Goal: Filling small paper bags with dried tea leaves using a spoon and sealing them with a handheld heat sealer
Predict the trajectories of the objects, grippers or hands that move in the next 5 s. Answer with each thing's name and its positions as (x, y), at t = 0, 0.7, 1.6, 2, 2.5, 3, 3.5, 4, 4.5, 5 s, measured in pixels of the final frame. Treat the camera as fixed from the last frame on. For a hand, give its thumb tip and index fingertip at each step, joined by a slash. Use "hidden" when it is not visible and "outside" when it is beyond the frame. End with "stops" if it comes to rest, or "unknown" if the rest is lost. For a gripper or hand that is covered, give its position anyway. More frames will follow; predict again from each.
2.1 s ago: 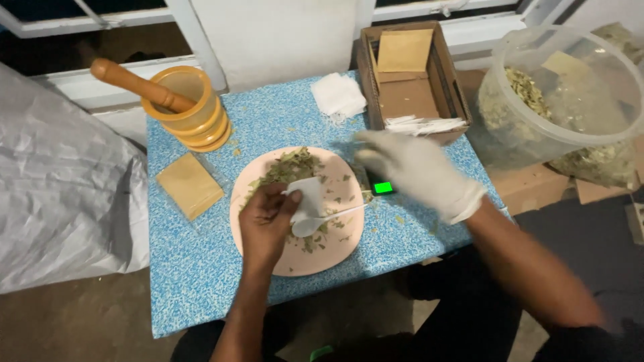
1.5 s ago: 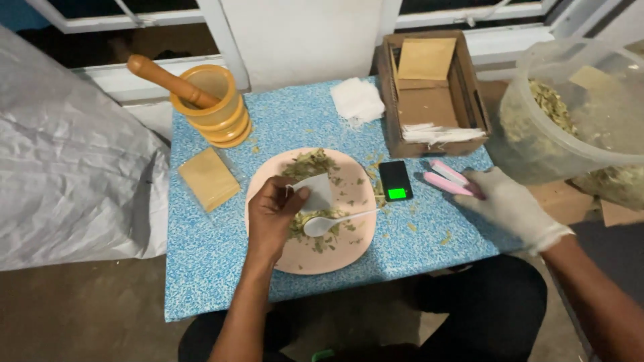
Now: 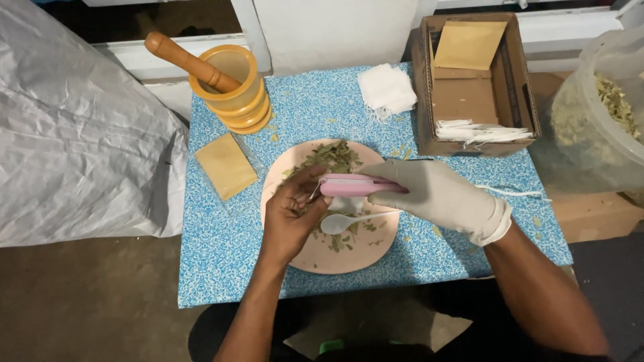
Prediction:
pink handheld heat sealer: (370, 186) (371, 193) (366, 190) (368, 184) (361, 181) (360, 179) stops
filled white tea bag: (344, 204) (343, 205) (336, 205) (340, 198) (339, 198) (335, 193) (332, 187) stops
left hand: (330, 195)/(322, 163) (310, 190)/(317, 172) (302, 202)/(303, 155) (328, 204)/(333, 182) (330, 186)/(333, 184) (325, 182)/(328, 177) (314, 179)/(321, 178) (317, 182)/(317, 180) stops
right hand: (367, 198)/(359, 174) (367, 201)/(361, 180) (366, 203)/(357, 178) (369, 195)/(359, 167) (363, 193)/(354, 165) (359, 188)/(353, 160) (364, 179)/(362, 159) (363, 175)/(360, 162) stops

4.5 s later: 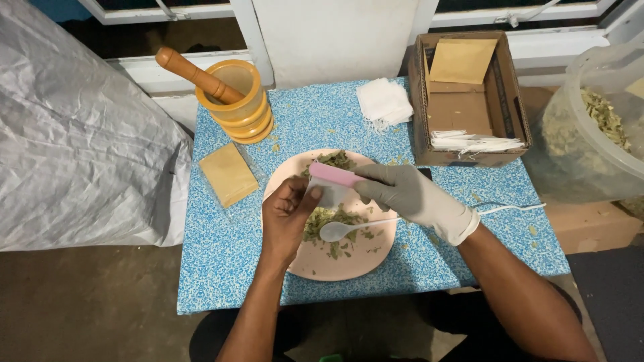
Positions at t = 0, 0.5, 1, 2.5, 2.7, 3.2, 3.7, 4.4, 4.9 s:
pink handheld heat sealer: (355, 180) (355, 180) (355, 179) (355, 166) stops
filled white tea bag: (328, 193) (328, 193) (327, 192) (327, 180) (330, 178) stops
left hand: (318, 189)/(318, 188) (318, 188)/(316, 186) (315, 187)/(316, 186) (329, 172)/(324, 163) (326, 170)/(324, 163) (325, 170)/(324, 164) (324, 167)/(324, 165) (326, 168)/(326, 164) (327, 172)/(325, 167)
right hand: (360, 184)/(355, 170) (359, 183)/(352, 171) (361, 182)/(356, 170) (352, 179)/(350, 152) (354, 178)/(351, 154) (357, 176)/(353, 151) stops

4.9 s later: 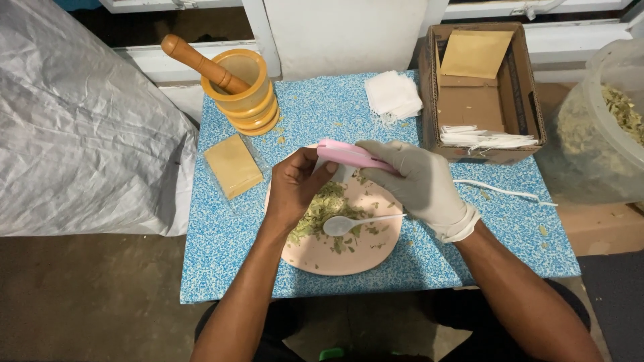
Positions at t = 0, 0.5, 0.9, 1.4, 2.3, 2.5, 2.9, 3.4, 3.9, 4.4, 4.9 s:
right hand: (365, 171)/(363, 144) (365, 171)/(364, 144) (364, 170)/(363, 143) (364, 171)/(363, 143) (364, 170)/(360, 145) (364, 172)/(362, 147) (363, 170)/(362, 144) (363, 169)/(361, 149) (368, 170)/(366, 156) (367, 168)/(362, 158) (366, 169)/(361, 158)

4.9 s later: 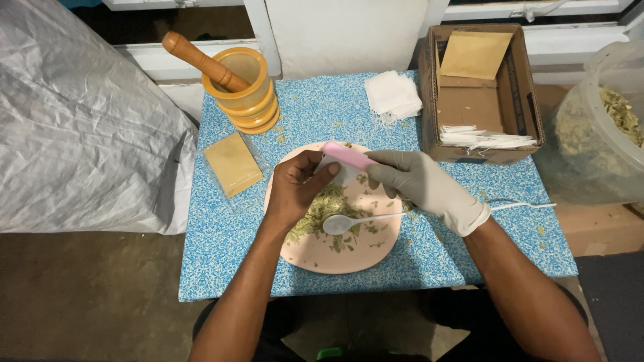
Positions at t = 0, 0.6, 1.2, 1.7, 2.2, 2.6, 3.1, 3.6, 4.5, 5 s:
pink handheld heat sealer: (367, 163) (380, 164) (484, 183) (496, 199) (504, 206) stops
left hand: (339, 169)/(337, 163) (332, 164)/(330, 161) (327, 161)/(328, 154) (327, 163)/(328, 151) (339, 176)/(337, 176) (345, 185)/(348, 182) (343, 181)/(345, 173) stops
right hand: (366, 168)/(361, 157) (381, 168)/(368, 157) (478, 194)/(478, 170) (486, 208)/(500, 189) (469, 176)/(473, 155) (350, 181)/(342, 151) (354, 175)/(345, 146) (354, 173)/(353, 169) (345, 181)/(335, 140) (355, 179)/(345, 168)

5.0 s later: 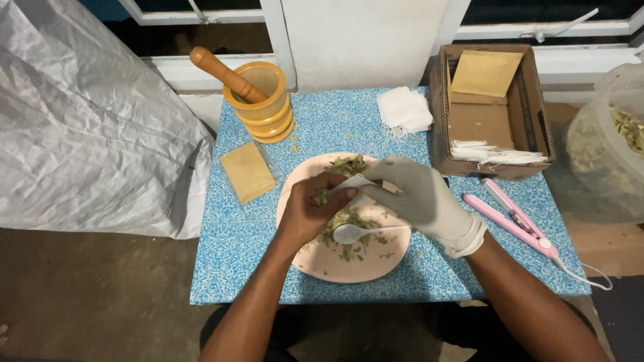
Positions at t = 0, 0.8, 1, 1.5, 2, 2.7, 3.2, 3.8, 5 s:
filled white tea bag: (353, 186) (356, 187) (359, 187) (355, 188) (417, 150) (499, 153) hidden hidden hidden
left hand: (353, 188)/(355, 183) (354, 190)/(355, 183) (355, 189)/(356, 185) (353, 189)/(355, 184) (341, 181)/(344, 169) (327, 174)/(331, 165) (325, 174)/(329, 166) (321, 173)/(329, 172) (287, 165)/(285, 163)
right hand: (366, 190)/(357, 178) (361, 182)/(361, 135) (356, 191)/(351, 150) (358, 192)/(354, 174) (428, 146)/(429, 132) (503, 143)/(505, 139) (500, 165)/(498, 150) (494, 185)/(485, 141) (508, 109)/(500, 82)

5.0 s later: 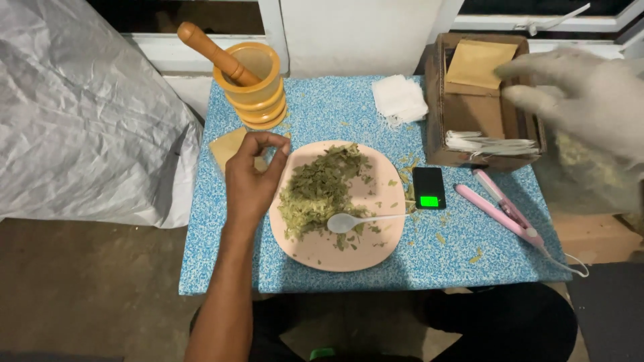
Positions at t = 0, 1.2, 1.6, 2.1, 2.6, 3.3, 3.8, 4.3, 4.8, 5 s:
empty white tea bag: hidden (392, 94) (391, 94) (396, 68) (340, 186) (347, 185) (341, 185) stops
left hand: (286, 148)/(283, 146) (304, 163)/(313, 155) (304, 165)/(314, 155) (307, 157)/(310, 142) (349, 190)/(340, 168) (344, 177)/(342, 174) (340, 174)/(339, 170) (338, 176)/(340, 172) (356, 207)/(348, 153) (344, 198)/(341, 155)
right hand: (511, 95)/(503, 68) (400, 106)/(400, 103) (404, 94)/(403, 94) (402, 71)/(408, 77) (352, 184)/(346, 185) (370, 168)/(366, 163) (353, 182)/(355, 171) (346, 195)/(344, 185) (349, 188)/(344, 173) (341, 193)/(337, 175)

